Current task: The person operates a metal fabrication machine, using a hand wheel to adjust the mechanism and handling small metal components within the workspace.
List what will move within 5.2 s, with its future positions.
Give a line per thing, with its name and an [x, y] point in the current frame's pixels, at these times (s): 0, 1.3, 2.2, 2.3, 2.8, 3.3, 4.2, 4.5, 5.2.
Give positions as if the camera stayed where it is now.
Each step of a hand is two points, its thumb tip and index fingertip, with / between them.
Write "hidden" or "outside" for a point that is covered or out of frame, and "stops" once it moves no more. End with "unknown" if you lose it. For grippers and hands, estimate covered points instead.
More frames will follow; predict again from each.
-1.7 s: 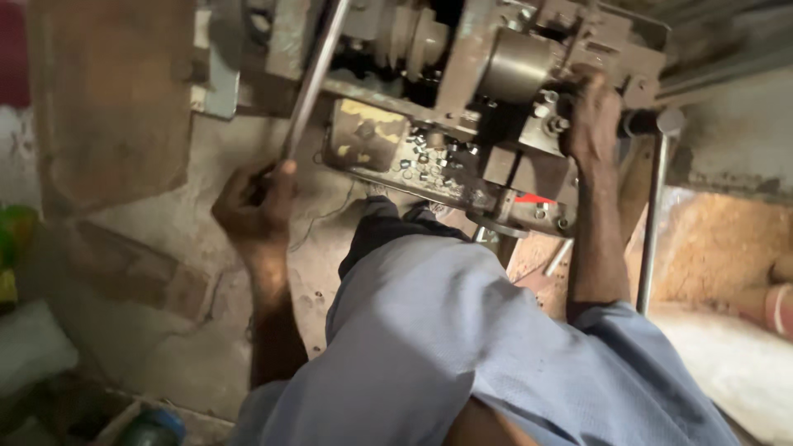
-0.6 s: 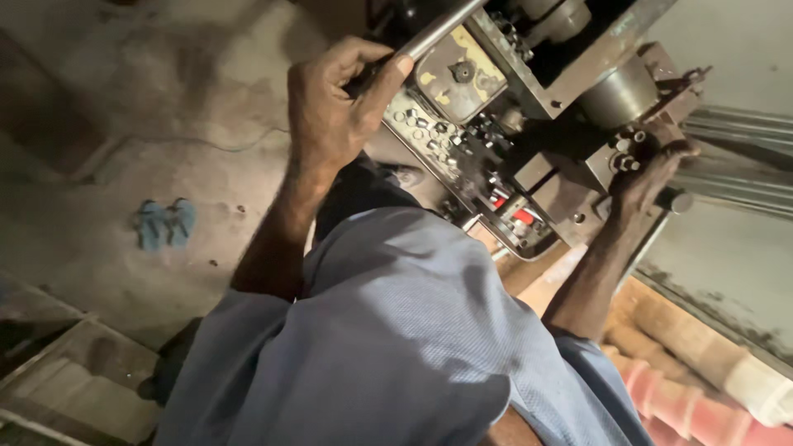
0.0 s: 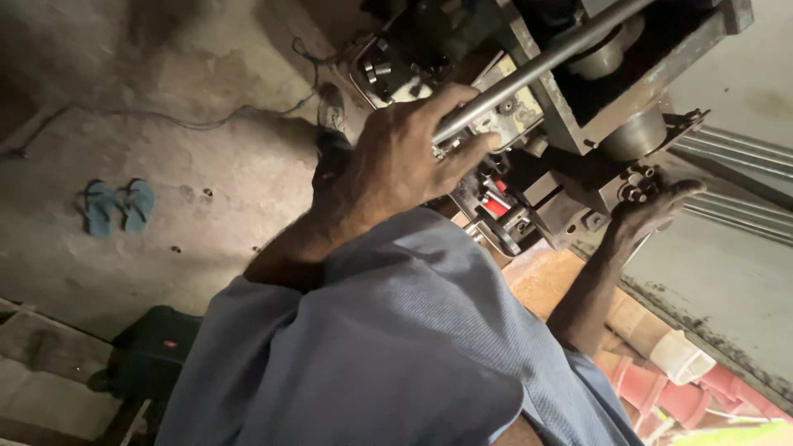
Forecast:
long steel lever with flared tip: [545, 62] [570, 67] [585, 121] [585, 120] [589, 116] [593, 120] [592, 120] [590, 121] [590, 114]
left hand: [494, 140]/[476, 103] [503, 197]/[493, 90] [503, 222]/[520, 162] [505, 226]/[517, 161] [511, 240]/[521, 147] [525, 247]/[531, 146] [517, 243]/[527, 143] [519, 242]/[527, 143] [522, 244]/[527, 137]
right hand: [700, 191]/[662, 168] [702, 211]/[695, 207] [691, 247]/[654, 213] [690, 248]/[652, 214] [697, 256]/[660, 224] [705, 259]/[669, 227] [706, 263]/[662, 227] [701, 260]/[665, 228] [703, 256]/[661, 219]

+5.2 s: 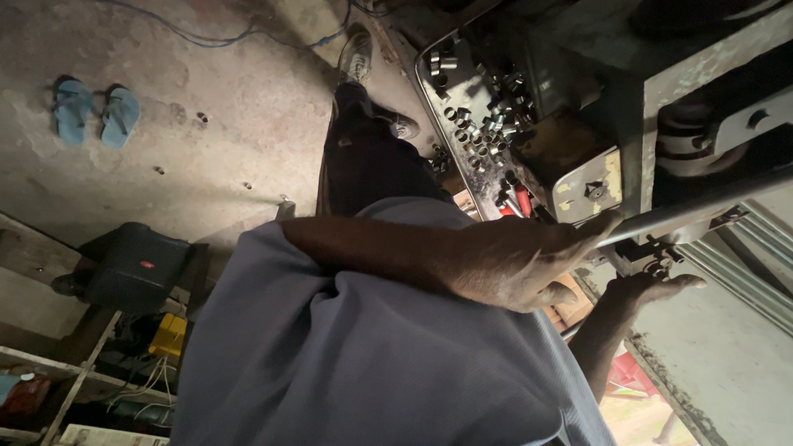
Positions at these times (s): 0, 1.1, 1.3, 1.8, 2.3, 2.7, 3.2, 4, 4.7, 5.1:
long steel lever with flared tip: [701, 204] [702, 203] [699, 202] [703, 201] [710, 200] [709, 199] [713, 200] [728, 196] [697, 177] [625, 104]
left hand: [568, 306]/[617, 208] [565, 302]/[614, 211] [559, 297]/[614, 209] [571, 307]/[621, 210] [567, 299]/[624, 204] [570, 305]/[626, 200] [572, 305]/[627, 201] [563, 298]/[621, 196] [580, 215]/[618, 138] [552, 121]/[559, 75]
right hand: [709, 283]/[682, 233] [707, 280]/[678, 227] [708, 281]/[681, 228] [709, 282]/[682, 231] [709, 287]/[683, 237] [713, 285]/[688, 239] [712, 283]/[687, 236] [723, 262]/[691, 209] [780, 258]/[763, 225] outside/[742, 227]

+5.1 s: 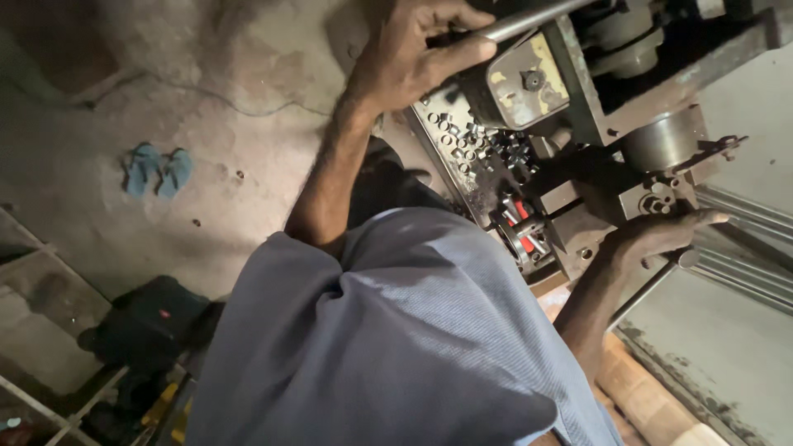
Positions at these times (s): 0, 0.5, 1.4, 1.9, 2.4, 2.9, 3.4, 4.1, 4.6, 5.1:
long steel lever with flared tip: [535, 17] [522, 25] [527, 67] [533, 36] [568, 61] [533, 50] stops
dark steel feed lever with round hub: [639, 296] [639, 296] [639, 296] [639, 296] [639, 296] [639, 296] [671, 241] hidden hidden [559, 204]
left hand: [488, 53]/[489, 26] [467, 53]/[470, 21] [426, 163]/[424, 122] [436, 185]/[420, 137] [486, 175]/[507, 110] [516, 207]/[535, 192] [632, 224]/[653, 218] [709, 399]/[719, 415] [699, 416]/[713, 422] [620, 365]/[634, 363]
right hand: [724, 216]/[676, 218] [710, 208]/[710, 195] [642, 213]/[624, 179] [644, 136]/[609, 118] [594, 88]/[573, 94] [577, 55]/[577, 40] [581, 234]/[584, 232] [500, 225]/[495, 233] [496, 222]/[493, 230] [497, 215]/[499, 221]

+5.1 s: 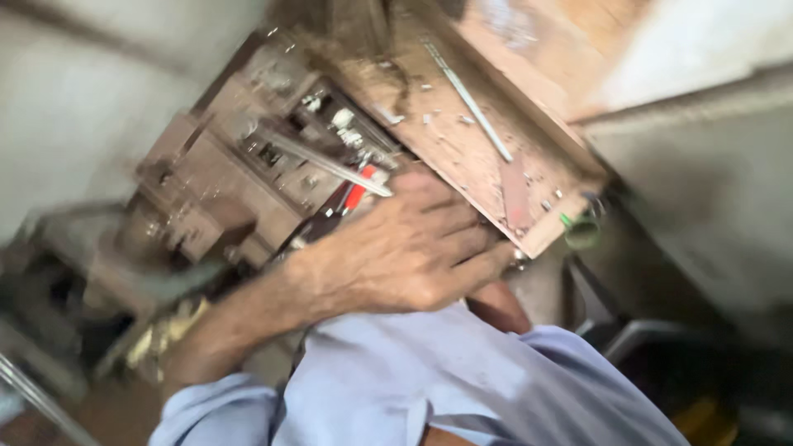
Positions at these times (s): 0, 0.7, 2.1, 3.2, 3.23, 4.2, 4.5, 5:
long steel lever with flared tip: [37, 399] outside outside outside outside outside outside outside
metal hand wheel with crank handle: [311, 307] [311, 307] [311, 307] [311, 307] [311, 307] [311, 307] [314, 318] [306, 343]
left hand: [478, 287]/[496, 244] outside outside outside outside outside outside outside
right hand: [394, 195]/[411, 181] [317, 228]/[302, 216] [282, 331]/[259, 330] [244, 243]/[244, 232] [242, 246]/[241, 235] [419, 322]/[427, 322] [387, 291]/[389, 279] [346, 307]/[348, 297]

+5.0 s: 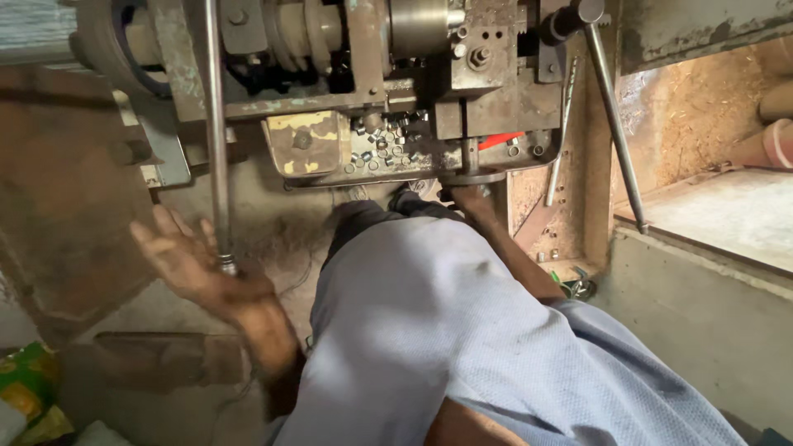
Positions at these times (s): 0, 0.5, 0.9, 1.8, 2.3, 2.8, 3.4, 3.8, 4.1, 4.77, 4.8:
long steel lever with flared tip: [217, 118] [146, 122] [146, 129] [139, 173] [136, 181] [154, 162] [155, 154] [161, 144] [162, 140] stops
metal hand wheel with crank handle: [472, 178] [464, 180] [472, 172] [474, 178] [476, 182] [485, 187] [493, 181] [508, 167] [505, 178] [505, 184] [504, 184]
left hand: [170, 247]/[138, 230] [68, 294]/[22, 288] [74, 306]/[35, 287] [172, 337]/[65, 382] [95, 403]/[10, 399] [118, 361]/[47, 340] [72, 364]/[14, 337] [82, 355]/[51, 303] [90, 350]/[25, 319] [87, 346]/[62, 295] [85, 348]/[55, 295]
right hand: [447, 190]/[447, 184] [456, 197]/[452, 192] [446, 206]/[440, 228] [464, 219]/[455, 221] [456, 230]/[451, 230] [445, 235]/[441, 235] [453, 234]/[444, 241] [503, 216]/[480, 221] [517, 218]/[485, 232] [527, 216]/[496, 239] [527, 217]/[497, 241]

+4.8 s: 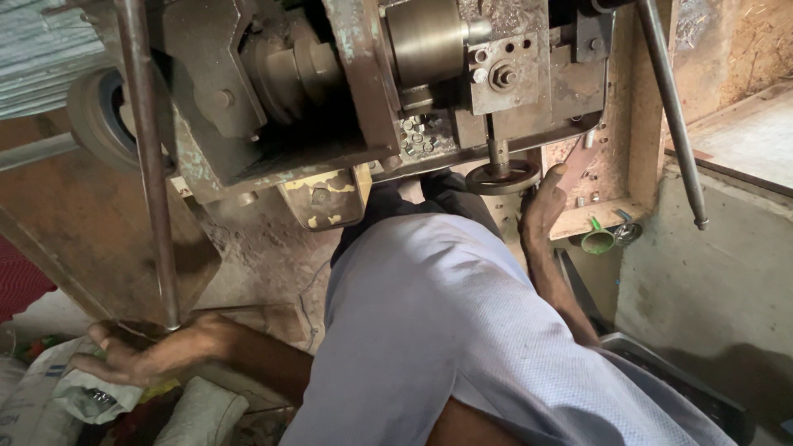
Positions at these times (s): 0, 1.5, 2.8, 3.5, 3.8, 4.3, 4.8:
long steel lever with flared tip: [150, 161] [161, 178] [143, 172] [141, 165] [151, 171] [145, 179] [140, 174]
left hand: [138, 376]/[107, 329] [186, 337]/[127, 373] [131, 387]/[89, 346] [135, 376]/[74, 355] [188, 338]/[111, 360] [153, 364]/[85, 362] [94, 378]/[65, 364]
right hand: [562, 169]/[531, 197] [475, 182]/[474, 178] [549, 170]/[515, 194] [512, 190]/[505, 195] [484, 188]/[482, 191] [508, 191]/[498, 194] [532, 175]/[504, 192]

